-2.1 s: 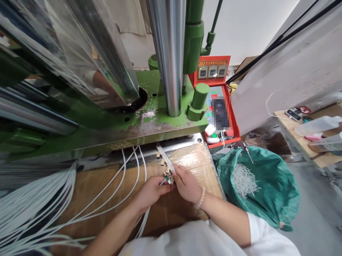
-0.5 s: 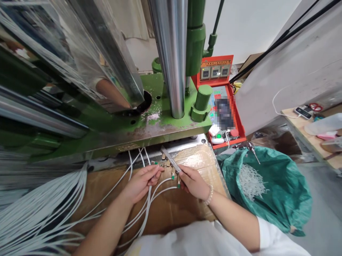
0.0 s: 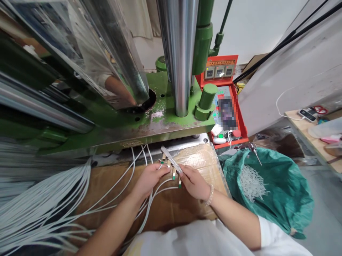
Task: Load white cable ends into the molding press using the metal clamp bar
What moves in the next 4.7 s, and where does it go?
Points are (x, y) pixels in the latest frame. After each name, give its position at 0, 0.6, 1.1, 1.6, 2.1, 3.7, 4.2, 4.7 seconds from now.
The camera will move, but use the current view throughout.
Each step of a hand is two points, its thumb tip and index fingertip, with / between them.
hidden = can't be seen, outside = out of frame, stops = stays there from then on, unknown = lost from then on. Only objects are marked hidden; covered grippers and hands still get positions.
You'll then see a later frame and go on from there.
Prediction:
metal clamp bar: (175, 165) (175, 165) (177, 176) (177, 182) (177, 182) (177, 182) (177, 182) (181, 183)
white cables with green connectors: (150, 199) (144, 199) (141, 205) (150, 208) stops
bunch of white cables with molded ends: (139, 159) (139, 159) (139, 159) (131, 164) (123, 170) (142, 167) (150, 171) hidden
left hand: (172, 168)/(168, 174) (165, 163)/(164, 167) (157, 162)/(155, 161) unknown
right hand: (180, 173)/(173, 169) (180, 172)/(173, 170) (186, 172)/(178, 173) (185, 162)/(187, 171) (227, 123)/(223, 115) unknown

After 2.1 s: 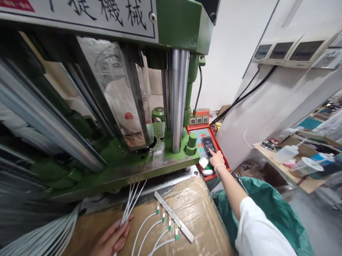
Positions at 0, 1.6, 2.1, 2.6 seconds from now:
bunch of white cables with molded ends: (130, 205) (143, 206) (150, 211) hidden
left hand: (129, 224)/(132, 216) (146, 212)/(148, 214) (141, 224)/(139, 222) unknown

